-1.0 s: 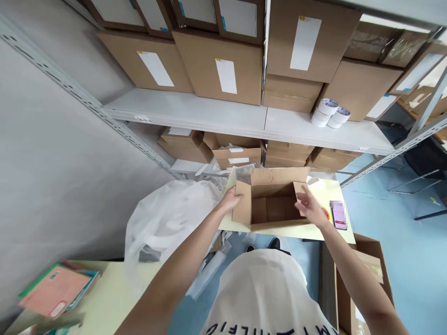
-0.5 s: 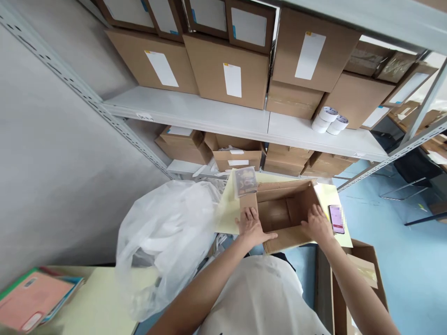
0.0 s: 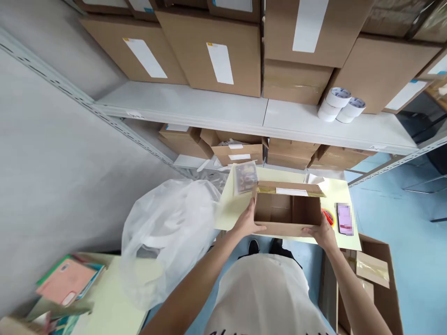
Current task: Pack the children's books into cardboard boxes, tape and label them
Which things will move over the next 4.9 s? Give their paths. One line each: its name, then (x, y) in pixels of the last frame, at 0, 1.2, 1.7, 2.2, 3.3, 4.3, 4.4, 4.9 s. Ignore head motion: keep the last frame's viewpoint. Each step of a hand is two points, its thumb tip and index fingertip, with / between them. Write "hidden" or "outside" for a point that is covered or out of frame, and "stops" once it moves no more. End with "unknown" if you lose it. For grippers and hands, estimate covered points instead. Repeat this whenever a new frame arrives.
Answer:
cardboard box with white labels: (288, 208) (294, 205) (294, 206) (292, 204) (282, 198) (285, 198) stops
plastic-wrapped bundle of books: (246, 177) (246, 173) (246, 173) hidden (285, 197) (279, 194) stops
left hand: (265, 228)/(254, 196) (248, 186)/(237, 181) (251, 183)/(240, 181) unknown
right hand: (304, 224)/(318, 208) (253, 229)/(248, 212) (254, 228)/(249, 213) (251, 226)/(244, 205) (311, 196)/(312, 177) (318, 198)/(325, 184) (316, 194)/(317, 188) (309, 187)/(305, 177)

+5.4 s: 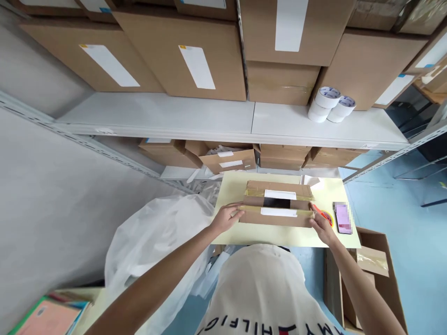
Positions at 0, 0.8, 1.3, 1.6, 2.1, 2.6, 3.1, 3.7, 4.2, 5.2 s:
cardboard box with white labels: (277, 204) (271, 202) (271, 200) (271, 203) (266, 208) (266, 210) (266, 210) (267, 210) (268, 210) (270, 205)
orange and blue tape dispenser: (323, 216) (323, 216) (320, 215) (326, 195) (288, 201) (284, 204) (288, 207) (286, 208) (293, 206) (324, 208)
left hand: (244, 211)/(244, 213) (269, 223)/(270, 196) (273, 222)/(267, 194) (271, 227)/(267, 198) (269, 204)/(269, 196) (272, 195)/(270, 203) (226, 200)/(226, 209) (242, 211)/(234, 196) (256, 235)/(250, 195) (302, 232)/(304, 210)
right hand: (307, 219)/(302, 212) (289, 215)/(297, 195) (314, 222)/(317, 219) (334, 197)/(333, 202) (292, 190)/(301, 199) (290, 193)/(299, 202) (293, 197)/(308, 205) (292, 200)/(306, 209) (297, 199)/(311, 207) (319, 206)/(330, 212)

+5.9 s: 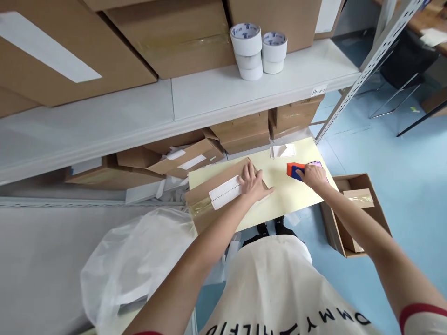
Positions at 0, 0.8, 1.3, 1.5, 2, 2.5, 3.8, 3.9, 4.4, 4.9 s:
cardboard box with white labels: (221, 194) (225, 199) (230, 205) (227, 195) (221, 193) (244, 174) (271, 170) (271, 171) (266, 174) (253, 165)
orange and blue tape dispenser: (299, 171) (297, 190) (297, 190) (297, 190) (297, 190) (299, 185) (282, 203) (281, 203) (276, 209) (270, 182)
left hand: (275, 190)/(262, 171) (204, 220)/(193, 208) (203, 199)/(199, 194) (207, 197)/(197, 190) (199, 197)/(184, 189) (270, 173)/(270, 164) (260, 180)/(256, 184) (260, 181)/(256, 186) (256, 202)/(260, 196) (250, 170)/(245, 165)
right hand: (298, 172)/(304, 174) (259, 201)/(255, 170) (254, 174)/(255, 174) (254, 188)/(255, 182) (273, 194)/(278, 184) (292, 192)/(295, 194) (280, 201)/(274, 218) (280, 202)/(274, 218) (275, 208)/(268, 221) (271, 178)/(263, 186)

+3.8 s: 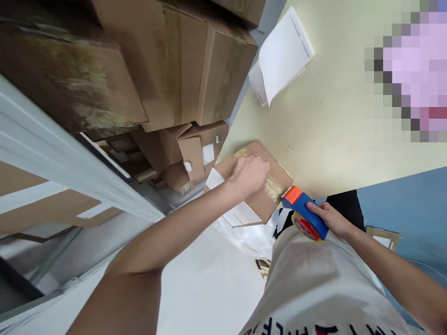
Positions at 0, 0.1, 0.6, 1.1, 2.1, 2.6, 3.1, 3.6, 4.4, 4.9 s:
cardboard box with white labels: (250, 184) (249, 185) (247, 186) (233, 183) (246, 182) (235, 178) (227, 180) (227, 178) (229, 176) (227, 172)
orange and blue tape dispenser: (306, 213) (304, 213) (301, 215) (274, 178) (313, 236) (283, 208) (241, 178) (290, 217) (234, 166) (291, 228)
left hand: (260, 173)/(259, 177) (260, 174)/(261, 178) (262, 222)/(274, 191) (231, 173)/(227, 154) (256, 195)/(241, 170) (207, 175)/(192, 158) (249, 198)/(215, 165) (250, 192)/(206, 158) (242, 194)/(204, 163) unknown
right hand: (305, 203)/(304, 220) (304, 204)/(303, 221) (303, 204)/(299, 216) (279, 155)/(274, 169) (326, 239)/(316, 204) (294, 214)/(292, 183) (259, 170)/(247, 151) (307, 220)/(301, 196) (252, 162)/(244, 142) (305, 232)/(301, 206)

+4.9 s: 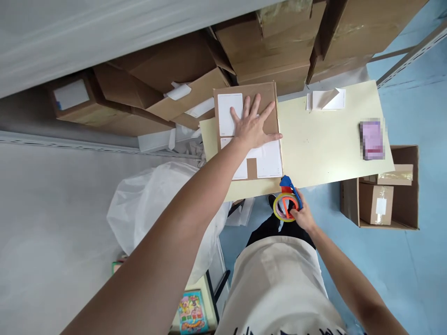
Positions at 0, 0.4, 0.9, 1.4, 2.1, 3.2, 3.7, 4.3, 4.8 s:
cardboard box with white labels: (247, 130) (247, 127) (237, 140) (235, 139) (236, 138) (236, 138) (236, 138) (245, 148) (255, 157)
orange and blue tape dispenser: (287, 199) (284, 181) (293, 123) (305, 175) hidden outside outside stops
right hand: (292, 211)/(293, 188) (286, 190)/(295, 173) (296, 123)/(290, 117) (310, 177)/(299, 157) unknown

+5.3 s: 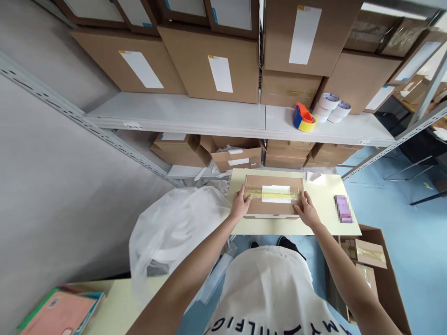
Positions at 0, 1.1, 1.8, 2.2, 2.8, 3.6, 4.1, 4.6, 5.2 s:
white label sheet: hidden (319, 176) (315, 183) (319, 174) (323, 174) (312, 170) (328, 175) (300, 189) (292, 192)
stack of white labels: (315, 178) (317, 176) (315, 189) (320, 184) (322, 179) (318, 182) (313, 186) stops
left hand: (250, 196)/(245, 187) (316, 181)/(311, 174) (310, 182)/(310, 184) (312, 169)/(310, 172) (320, 177)/(319, 182) (313, 166)/(310, 169) (325, 178)/(318, 180) (295, 195)/(288, 192) (283, 203)/(278, 194)
right hand: (294, 205)/(299, 192) (322, 191)/(322, 185) (317, 194)/(320, 188) (318, 188)/(317, 187) (320, 182)/(317, 185) (323, 187)/(319, 180) (331, 174)/(330, 172) (299, 194)/(302, 182) (281, 210)/(278, 205)

